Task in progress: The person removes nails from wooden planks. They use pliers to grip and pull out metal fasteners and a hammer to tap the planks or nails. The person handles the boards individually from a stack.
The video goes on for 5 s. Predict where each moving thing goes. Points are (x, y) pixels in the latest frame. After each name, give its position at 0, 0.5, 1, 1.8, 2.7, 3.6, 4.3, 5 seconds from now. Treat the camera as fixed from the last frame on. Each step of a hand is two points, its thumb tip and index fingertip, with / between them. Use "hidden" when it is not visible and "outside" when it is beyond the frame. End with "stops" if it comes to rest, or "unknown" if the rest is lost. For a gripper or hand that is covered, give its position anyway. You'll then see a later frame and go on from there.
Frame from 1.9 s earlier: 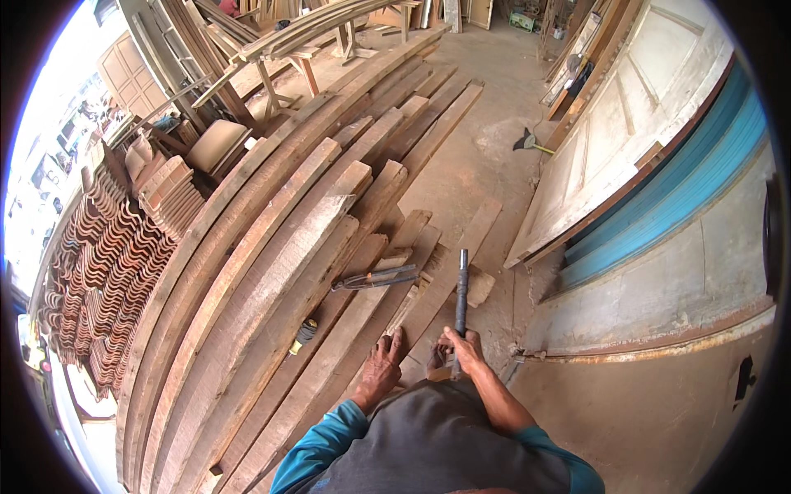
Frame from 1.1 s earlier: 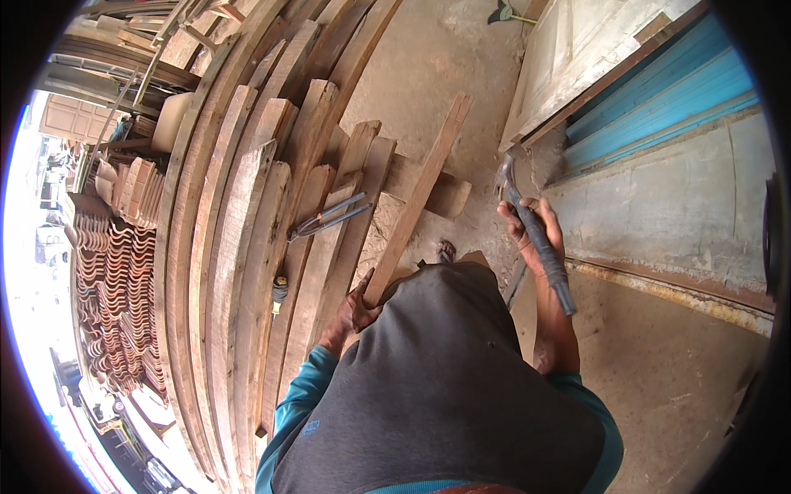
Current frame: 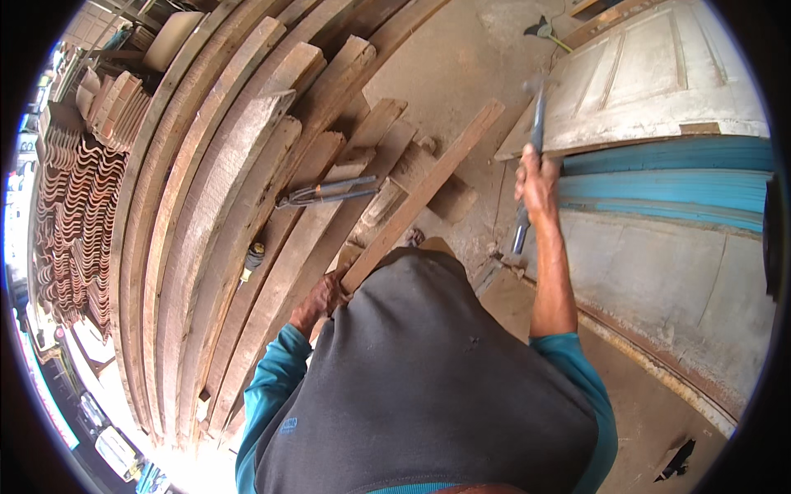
claw hammer: (533, 161) (508, 170) (519, 148) (499, 152) (438, 243) (263, 332) (182, 459) (200, 440)
long wooden plank: (349, 284) (358, 275) (311, 338) (309, 329) (287, 356) (270, 380) (252, 392) (250, 391)
left hand: (349, 296)/(352, 260) (357, 287)/(359, 254) (325, 306)/(322, 299) (274, 360)/(282, 350) (260, 405)/(265, 380) (253, 399)/(260, 381) (242, 400)/(252, 381) (242, 399)/(252, 381)
right hand: (529, 141)/(524, 159) (497, 157)/(498, 176) (505, 151)/(517, 143) (480, 164)/(493, 165) (427, 250)/(435, 250) (277, 349)/(277, 334) (190, 464)/(186, 452) (202, 444)/(196, 436)

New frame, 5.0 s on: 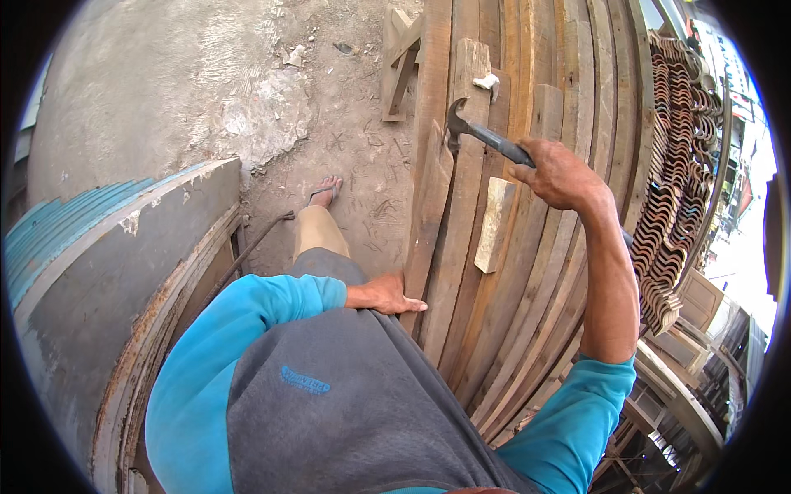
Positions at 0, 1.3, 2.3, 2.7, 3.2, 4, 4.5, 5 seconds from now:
claw hammer: (525, 157) (569, 101) (517, 254) (493, 261) (507, 254) (572, 319) (592, 146) (544, 83)
long wooden plank: (414, 290) (414, 294) (391, 305) (381, 289) (389, 281) (413, 299) (430, 318) (431, 319)
left hand: (426, 305)/(414, 278) (425, 308)/(400, 283) (392, 311)/(387, 300) (377, 299)/(372, 287) (393, 293)/(385, 263) (427, 314)/(420, 278) (434, 336)/(428, 307) (435, 341)/(428, 301)
right hand: (521, 155)/(532, 154) (547, 110)/(555, 104) (506, 263)/(514, 254) (484, 272)/(492, 261) (512, 259)/(509, 234) (583, 325)/(590, 298) (662, 54)/(621, 76) outside

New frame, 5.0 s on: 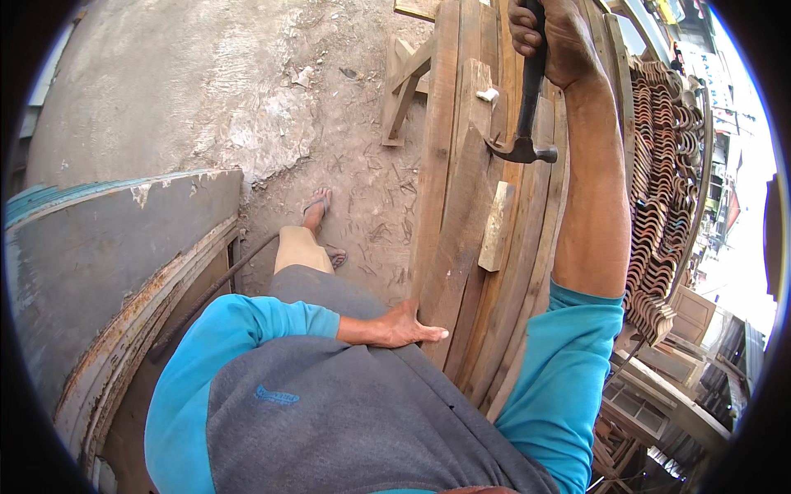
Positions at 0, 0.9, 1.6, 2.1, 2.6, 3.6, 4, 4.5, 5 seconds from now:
claw hammer: (533, 68) (550, 231) (485, 250) (437, 282) (482, 297) (632, 260) (636, 247) (618, 253) (499, 265)
long wooden plank: (439, 315) (434, 303) (413, 300) (404, 281) (412, 313) (406, 314) (407, 318) (409, 324) (407, 327)
left hand: (446, 333)/(433, 300) (438, 326)/(430, 287) (414, 310)/(412, 295) (411, 296)/(402, 282) (427, 301)/(421, 277) (423, 304)/(401, 272) (421, 310)/(403, 280) (423, 317)/(404, 283) (419, 317)/(402, 285)
right hand: outside (549, 203)/(555, 216) (504, 245)/(528, 241) (466, 305)/(460, 282) (493, 306)/(492, 284) (574, 266)/(552, 235) (627, 261)/(594, 228) (617, 272)/(589, 254) (496, 266)/(488, 282)

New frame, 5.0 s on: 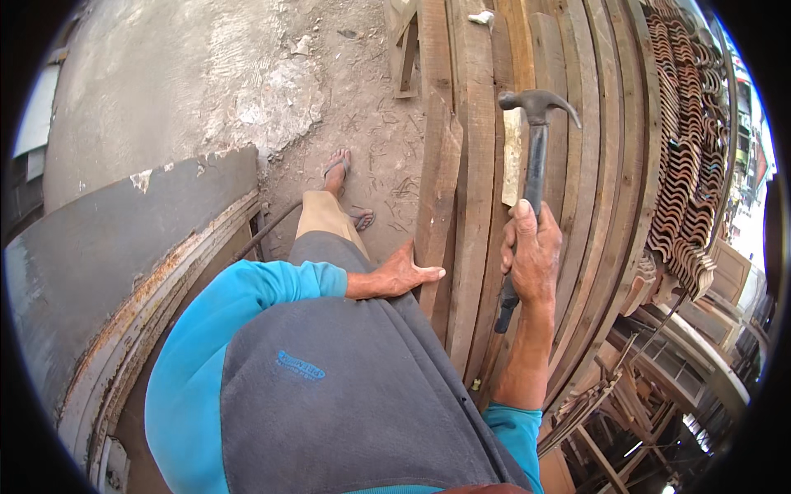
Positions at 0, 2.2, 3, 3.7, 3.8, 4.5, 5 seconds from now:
claw hammer: (529, 207) (469, 298) (470, 290) (515, 336) (518, 335) (531, 326) (564, 350)
long wooden plank: (431, 282) (403, 297) (425, 287) stops
small pale wood block: (513, 157) (513, 157) (513, 157) (493, 111) (492, 121) (497, 197) (421, 150)
left hand: (444, 270)/(427, 237) (423, 227)/(403, 230) (427, 294)/(402, 275) (497, 108)/(504, 75) (494, 115)/(507, 82) (496, 199)/(504, 169) (395, 139)/(389, 133)
right hand: (521, 202)/(514, 223) (415, 391)/(400, 372) (471, 345)/(486, 343) (539, 368)/(533, 370) (543, 367)/(536, 369) (564, 351)/(561, 350) (614, 384)/(591, 369)

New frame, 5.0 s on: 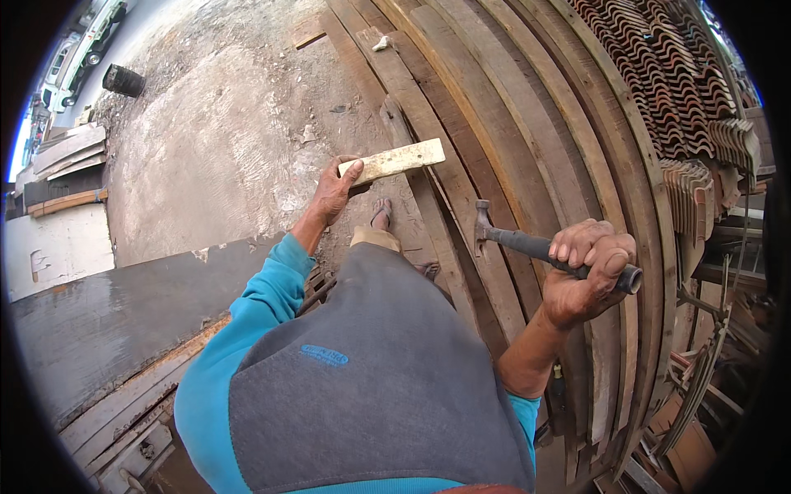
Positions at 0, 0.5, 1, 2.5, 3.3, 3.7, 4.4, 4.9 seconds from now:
claw hammer: (548, 251) (405, 101) (398, 59) (387, 67) (455, 157) (492, 229) (488, 358) (442, 410)
small pale wood block: (391, 162) (378, 155) (373, 134) (385, 144) (397, 135) (400, 141) (471, 264) (490, 333)
left hand: (359, 161)/(361, 161) (382, 186)/(370, 166) (380, 171)/(376, 148) (397, 175)/(381, 160) (394, 169)/(379, 151) (396, 176)/(383, 176) (439, 276)/(438, 270) (442, 309)/(458, 292)
right hand: (620, 255)/(591, 257) (388, 44)/(396, 52) outside (355, 5)/(365, 22) (521, 160)/(526, 181) (542, 265)/(539, 277) (506, 372)/(510, 387) (467, 426)/(460, 433)

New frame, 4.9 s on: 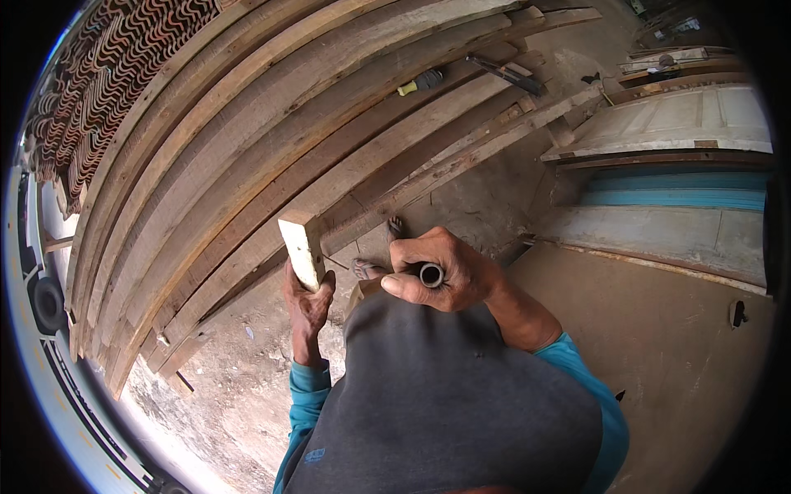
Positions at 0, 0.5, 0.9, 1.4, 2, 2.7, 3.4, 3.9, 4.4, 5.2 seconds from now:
claw hammer: (426, 274) (587, 202) (643, 166) (648, 102) (629, 74) (633, 53) (621, 65) (631, 64) stops
small pale wood block: (303, 252) (384, 211) (466, 163) (527, 144) (539, 133) (573, 113) (570, 102) (573, 93) stops
left hand: (327, 276)/(310, 260) (416, 232)/(395, 223) (487, 189)/(462, 176) (538, 166)/(516, 150) (565, 142)/(535, 144) (589, 127)/(570, 127) (588, 112)/(571, 117) (588, 105)/(576, 110) (585, 111)/(571, 113) (587, 114)/(574, 117)
right hand: (391, 287)/(419, 281) (586, 173)/(585, 194) (662, 149)/(656, 168) (671, 100)/(665, 101) (637, 55)/(635, 58) (644, 35)/(646, 43) (643, 43)/(638, 51) (653, 47)/(648, 55) (652, 53)/(651, 60) (644, 46)/(645, 56)

